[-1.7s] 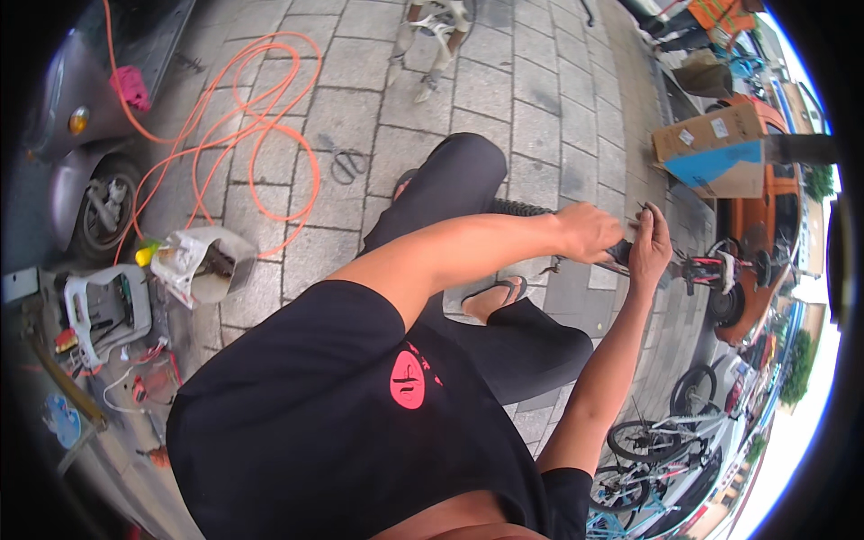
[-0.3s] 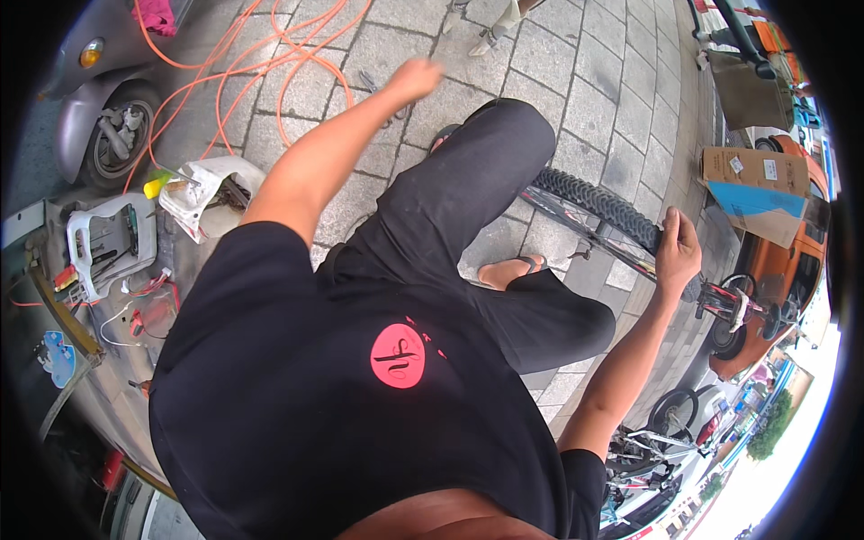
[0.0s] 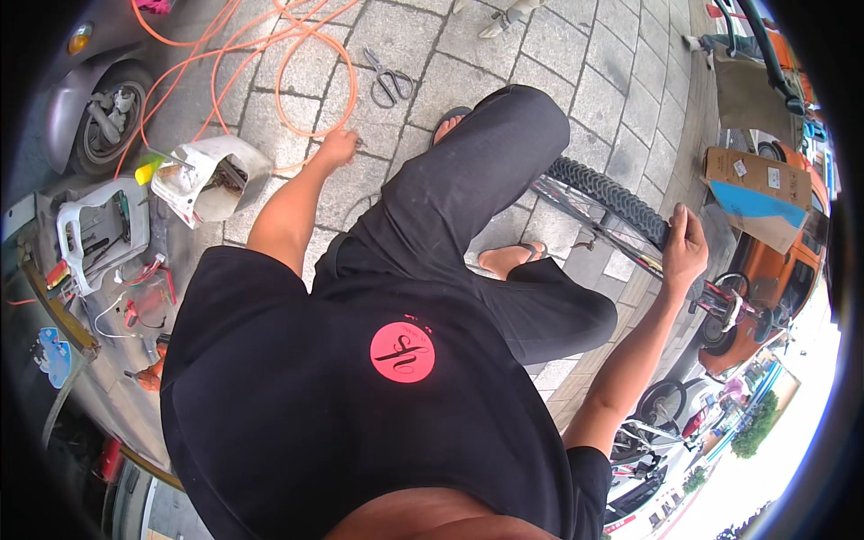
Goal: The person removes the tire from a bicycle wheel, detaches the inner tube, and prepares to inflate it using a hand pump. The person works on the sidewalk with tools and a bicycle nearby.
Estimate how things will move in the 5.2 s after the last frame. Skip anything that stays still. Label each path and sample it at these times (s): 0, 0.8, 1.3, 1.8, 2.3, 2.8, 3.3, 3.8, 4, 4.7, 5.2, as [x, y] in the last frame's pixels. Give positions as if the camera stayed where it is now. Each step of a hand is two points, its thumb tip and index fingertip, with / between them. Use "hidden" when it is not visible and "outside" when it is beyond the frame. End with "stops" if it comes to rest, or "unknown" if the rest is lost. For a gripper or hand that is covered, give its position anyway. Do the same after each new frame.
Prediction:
bicycle wheel with knobby black tire: [607, 216] [618, 226] [633, 233] [641, 233] [645, 223] [642, 208] [642, 204] [676, 246] [664, 240] [654, 211] [664, 244]
left hand: [357, 132]/[358, 147] [332, 146]/[328, 154] [447, 43]/[444, 30] [653, 213]/[666, 184] [650, 193]/[656, 165] [607, 136]/[620, 117] [590, 101]/[603, 82] [610, 123]/[637, 79] [652, 192]/[694, 166] [653, 159]/[664, 140] [651, 177]/[680, 153]
right hand: [680, 207]/[681, 209] [681, 287]/[697, 283] [667, 266]/[677, 265] [667, 243]/[686, 238] [673, 233]/[682, 227] [683, 236]/[702, 230] [673, 272]/[695, 265] [699, 264]/[704, 266] [685, 236]/[698, 240] [668, 258]/[697, 253] [689, 250]/[704, 260]

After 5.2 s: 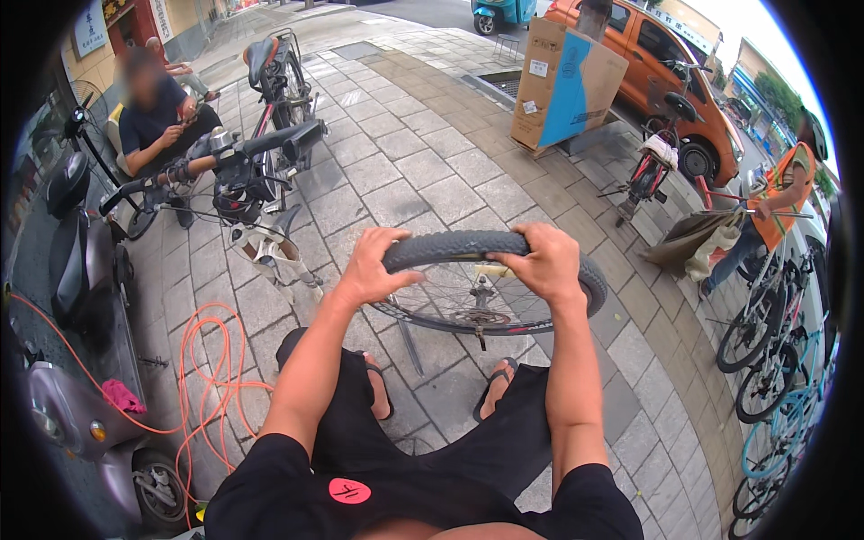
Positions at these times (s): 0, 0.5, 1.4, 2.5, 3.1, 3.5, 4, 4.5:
bicycle wheel with knobby black tire: [481, 282] [470, 299] [475, 303] [504, 288] [452, 291] [453, 299] [445, 309] [453, 311]
left hand: [417, 274]/[406, 236] [435, 286]/[428, 266] [457, 287]/[451, 249] [446, 279]/[442, 234] [414, 261]/[400, 242] [416, 264]/[401, 229] [428, 274]/[418, 252] [426, 272]/[412, 248]
right hand: [496, 256]/[519, 234] [456, 292]/[471, 269] [486, 273]/[504, 254] [490, 272]/[519, 264] [524, 274]/[543, 246] [507, 259]/[531, 241] [495, 286]/[508, 248] [511, 274]/[531, 254]

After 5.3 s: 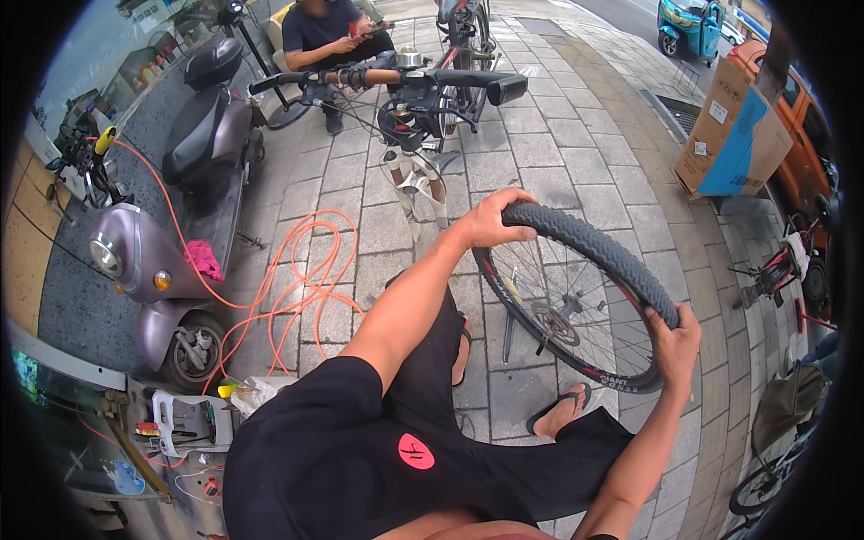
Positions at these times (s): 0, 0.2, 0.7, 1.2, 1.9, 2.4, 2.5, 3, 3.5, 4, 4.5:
bicycle wheel with knobby black tire: [572, 297] [583, 307] [592, 313] [613, 279] [614, 296] [609, 308] [610, 304] [613, 304] [618, 308] [615, 323] [620, 310]
left hand: [534, 238]/[534, 204] [547, 256]/[551, 210] [548, 257]/[545, 239] [602, 199]/[599, 165] [652, 292]/[687, 256] [570, 228]/[561, 210] [597, 229]/[573, 212] [636, 272]/[609, 246] [624, 283]/[612, 251] [608, 275]/[615, 258] [605, 262]/[612, 254]
right hand: [650, 312]/[667, 311] [654, 302]/[676, 298] [654, 328]/[680, 311] [699, 322]/[709, 328] [668, 334]/[683, 327] [688, 349]/[706, 340] [698, 345]/[722, 330] [661, 299]/[680, 274] [648, 308]/[671, 289] [646, 307]/[655, 304] [642, 299]/[650, 290]

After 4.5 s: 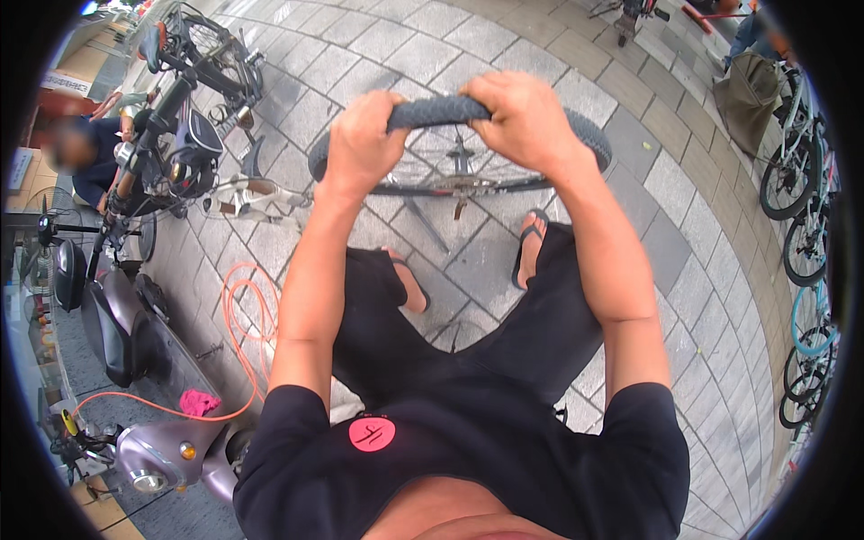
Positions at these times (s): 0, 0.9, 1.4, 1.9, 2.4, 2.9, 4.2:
bicycle wheel with knobby black tire: [459, 146] [449, 166] [448, 194] [460, 210] [479, 196] [446, 180] [411, 194]
left hand: [404, 119]/[400, 108] [443, 152]/[418, 134] [447, 189]/[430, 171] [438, 225]/[405, 193] [424, 212]/[409, 160] [360, 136]/[336, 132] [333, 151]/[360, 151]
right hand: [472, 117]/[472, 102] [474, 151]/[488, 137] [469, 194]/[481, 173] [472, 221]/[491, 198] [450, 192]/[471, 201] [389, 139]/[397, 165] [489, 162]/[478, 174]

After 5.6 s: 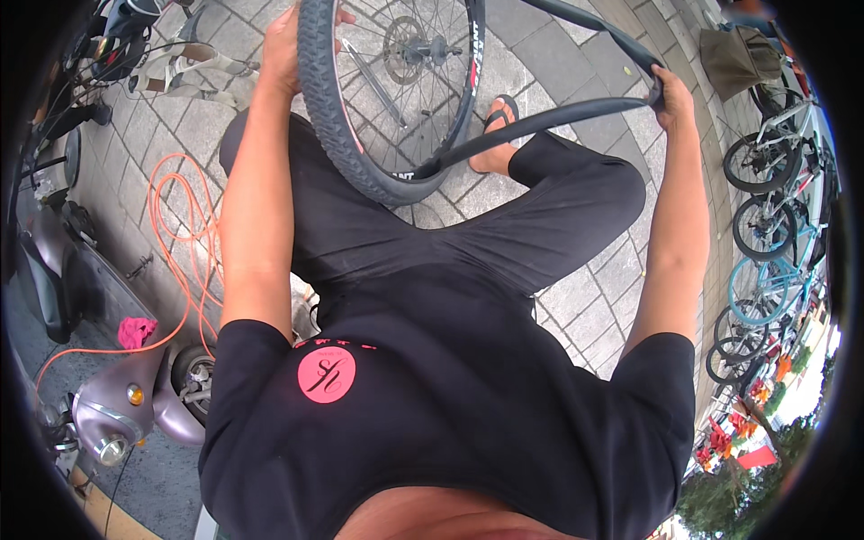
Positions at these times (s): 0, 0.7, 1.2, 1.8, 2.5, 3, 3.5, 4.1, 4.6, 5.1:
bicycle wheel with knobby black tire: [398, 74] [400, 42] [400, 31] [395, 57] [426, 40] [421, 54] [416, 62] [416, 57] [416, 22] [418, 13]
black rubber inner tube: [628, 100] [473, 105] [467, 63] [510, 50] [486, 78] [498, 98] [494, 81] [499, 83] [513, 79] [505, 85]
left hand: [319, 10]/[337, 12] outside outside outside outside outside outside/[369, 16] outside/[376, 13] outside/[368, 9] outside
right hand: [653, 61]/[652, 69] [498, 116]/[503, 111] outside/[478, 1] outside [467, 133]/[466, 100] [468, 158]/[475, 150] [490, 162]/[491, 159] [490, 178]/[492, 174] [501, 58]/[502, 39] [506, 92]/[506, 89]

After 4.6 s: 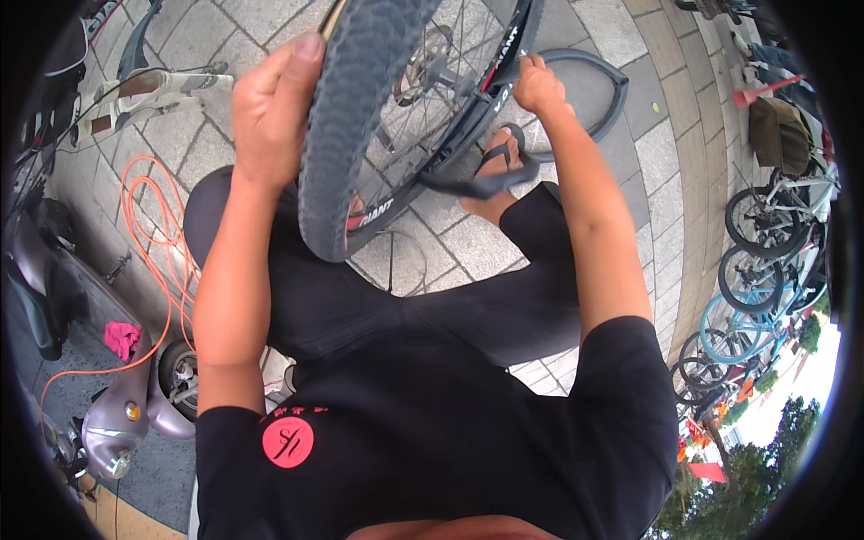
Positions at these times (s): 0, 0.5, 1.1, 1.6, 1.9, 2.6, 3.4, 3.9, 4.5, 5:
bicycle wheel with knobby black tire: [412, 101] [415, 97] [409, 144] [445, 113] [466, 102] [459, 49] [439, 53] [420, 86] [421, 65] [472, 44]
black rubber inner tube: [529, 138] [517, 145] [499, 206] [460, 400] [460, 400] [460, 400] [455, 375] [427, 363] [440, 351] [466, 430]
left hand: [309, 42]/[340, 65] [328, 51]/[360, 33] [353, 26]/[370, 44] outside [322, 32]/[334, 8] [384, 131]/[331, 88] [409, 125]/[408, 89] [427, 140]/[415, 77] [425, 87]/[396, 61] [444, 89]/[425, 35]
right hand: [519, 81]/[524, 55] [516, 123]/[516, 116] [527, 204]/[522, 176] [366, 232]/[376, 187] [399, 73]/[429, 62] outside [460, 153]/[455, 132] [472, 178]/[481, 151] [461, 162]/[471, 148] [428, 156]/[432, 147]

